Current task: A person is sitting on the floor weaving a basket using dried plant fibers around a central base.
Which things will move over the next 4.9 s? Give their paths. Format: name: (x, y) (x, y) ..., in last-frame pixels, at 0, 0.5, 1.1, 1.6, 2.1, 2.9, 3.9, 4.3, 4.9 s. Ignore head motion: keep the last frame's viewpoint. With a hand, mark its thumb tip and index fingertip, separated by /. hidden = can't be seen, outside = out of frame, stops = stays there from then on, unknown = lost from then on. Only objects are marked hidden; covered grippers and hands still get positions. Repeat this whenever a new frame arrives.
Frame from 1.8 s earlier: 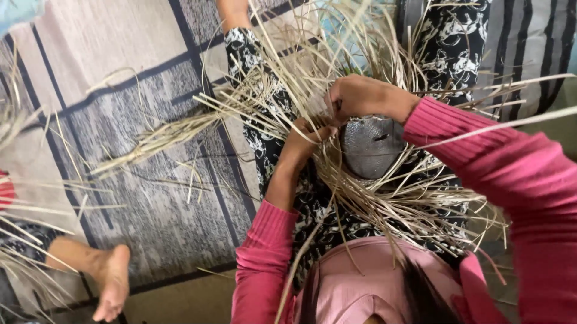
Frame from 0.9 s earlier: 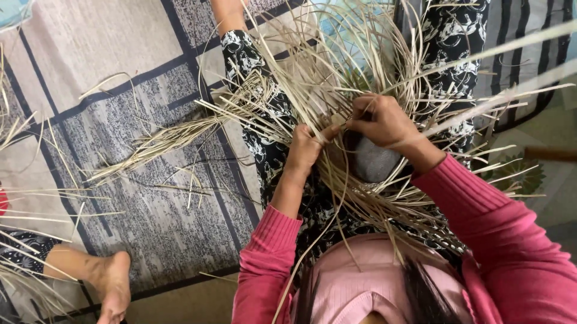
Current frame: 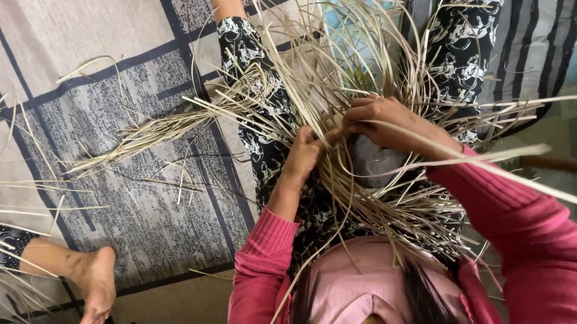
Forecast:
left hand: (342, 138)/(333, 142) (346, 133)/(346, 128) (350, 131)/(347, 140) (350, 133)/(349, 138) (353, 131)/(348, 130) (351, 130)/(349, 120) (347, 133)/(348, 124) stops
right hand: (350, 130)/(355, 131) (349, 127)/(347, 124) (348, 133)/(349, 131) (352, 131)/(350, 132) (349, 117)/(352, 125) (347, 119)/(345, 116) (351, 132)/(344, 132) (350, 130)/(347, 132) (352, 125)/(347, 126)

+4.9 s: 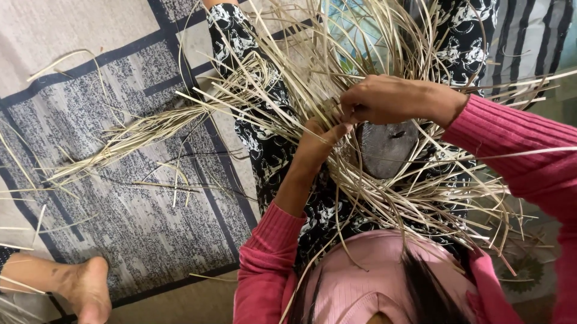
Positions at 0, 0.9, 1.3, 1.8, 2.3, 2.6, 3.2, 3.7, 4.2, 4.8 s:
partly woven straw basket: (359, 158) (359, 157) (360, 153) (359, 153) (366, 159) (359, 161) (353, 155) (349, 142) (349, 138) (361, 152)
left hand: (355, 125)/(355, 118) (358, 124)/(358, 117) (361, 113)/(355, 117) (357, 113)/(335, 115) (366, 125)/(328, 151) (350, 129)/(341, 132) (360, 113)/(339, 117) (350, 115)/(347, 119) (352, 111)/(346, 108) (363, 111)/(353, 107)
right hand: (361, 115)/(354, 117) (356, 113)/(355, 120) (345, 112)/(347, 111) (346, 92)/(351, 86) (378, 162)/(368, 164) (370, 126)/(367, 130) (363, 92)/(353, 96) (381, 8)/(364, 13) (352, 104)/(352, 102) (346, 111)/(350, 109)

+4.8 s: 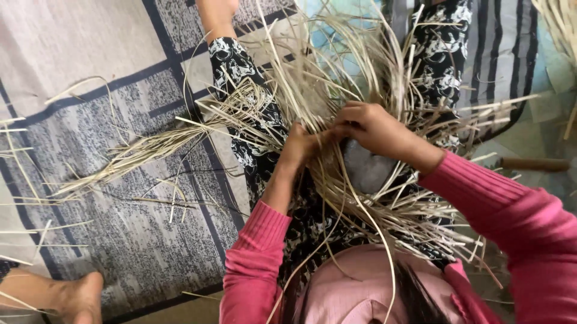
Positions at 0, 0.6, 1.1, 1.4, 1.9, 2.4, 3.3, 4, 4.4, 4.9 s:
partly woven straw basket: (346, 169) (352, 172) (359, 180) (362, 186) (364, 195) (370, 212) (372, 197) stops
left hand: (346, 131)/(339, 128) (356, 128)/(327, 137) (335, 133)/(315, 124) (339, 146)/(312, 136) (314, 194)/(311, 182) (411, 234)/(405, 229) (324, 168)/(316, 175) (317, 167)/(311, 175) (315, 158)/(309, 168) (323, 170)/(313, 170)
right hand: (332, 131)/(335, 130) (304, 273)/(275, 276) (338, 190)/(327, 159) (338, 218)/(320, 195) (466, 272)/(424, 244) (370, 208)/(359, 209) (362, 235)/(356, 233) stops

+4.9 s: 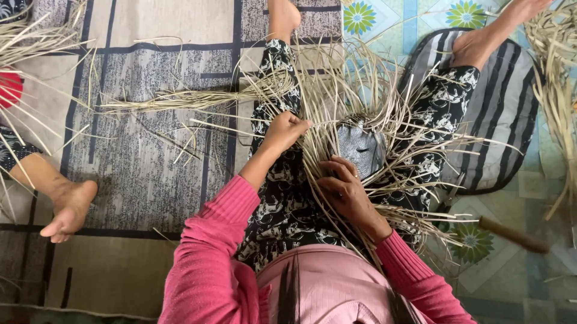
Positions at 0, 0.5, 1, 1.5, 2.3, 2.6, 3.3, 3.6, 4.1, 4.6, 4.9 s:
partly woven straw basket: (341, 157) (338, 154) (333, 151) (323, 142) (312, 124) (314, 117) (318, 121) (319, 126) (322, 131) (324, 131) (325, 137)
single dried fiber strip: (270, 136) (269, 136) (261, 132) (260, 125) (256, 117) (259, 117) (259, 115) (258, 111) (259, 112) (262, 114) (263, 118)
left hand: (310, 126)/(302, 130) (307, 126)/(308, 132) (306, 125)/(307, 128) (304, 119)/(304, 125) (308, 118)/(304, 119) (309, 115)/(306, 118) (303, 110)/(303, 115) (306, 106)/(308, 113) (304, 109)/(310, 113) (309, 107)/(312, 116) (314, 112)/(314, 120)
right hand: (318, 190)/(315, 182) (326, 189)/(321, 179) (332, 153)/(339, 130) (329, 139)/(335, 128) (301, 98)/(298, 103) (316, 51)/(307, 58) (329, 22)/(328, 33) (293, 103)/(308, 101) (303, 114)/(318, 113) (310, 103)/(316, 102) (306, 106)/(316, 103)

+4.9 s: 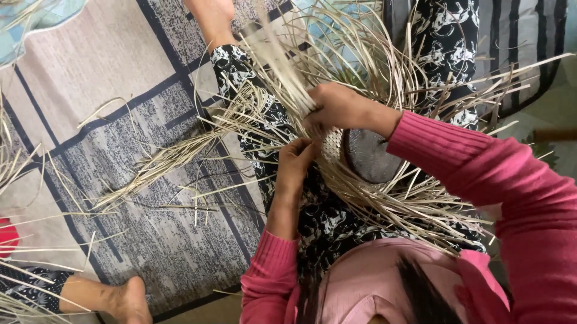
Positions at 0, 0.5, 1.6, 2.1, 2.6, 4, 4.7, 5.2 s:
single dried fiber strip: (269, 177) (269, 179) (269, 182) (272, 184) (268, 185) (271, 187) stops
left hand: (321, 141)/(324, 146) (321, 140)/(330, 145) (328, 142)/(328, 144) (326, 138)/(330, 146) (324, 139)/(327, 144) (333, 128)/(338, 132) (343, 133)/(342, 134) (337, 131)/(340, 135)
right hand: (306, 133)/(314, 121) (318, 146)/(325, 135) (320, 142)/(328, 135) (329, 138)/(337, 134) (322, 135)/(330, 130) (334, 138)/(326, 137) (333, 124)/(333, 119) (329, 127)/(329, 123)

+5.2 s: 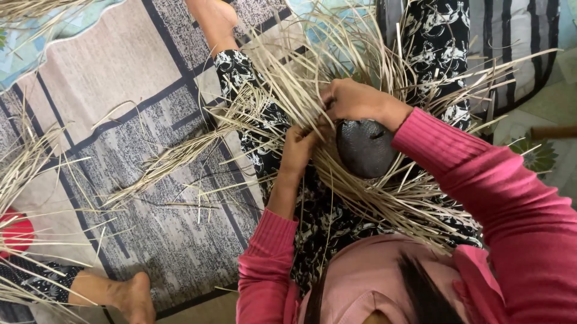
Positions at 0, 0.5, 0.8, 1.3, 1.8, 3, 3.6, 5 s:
partly woven straw basket: (341, 156) (342, 155) (343, 156) (344, 155) (345, 155) (340, 161) (333, 147) (326, 137)
single dried fiber strip: (266, 179) (267, 178) (269, 178) (271, 179) (270, 179) (260, 187) (254, 172) (245, 165)
left hand: (327, 122)/(331, 127) (327, 125)/(328, 124) (329, 122)/(331, 123) (339, 122)/(337, 126) (333, 122)/(330, 119) (331, 115)/(319, 108) (329, 115)/(326, 101) (322, 105)/(300, 97)
right hand: (322, 120)/(322, 117) (325, 121)/(322, 120) (326, 128)/(320, 127) (331, 119)/(326, 113) (333, 124)/(329, 121) (324, 121)/(322, 115) (329, 111)/(330, 110) (309, 101)/(315, 105)

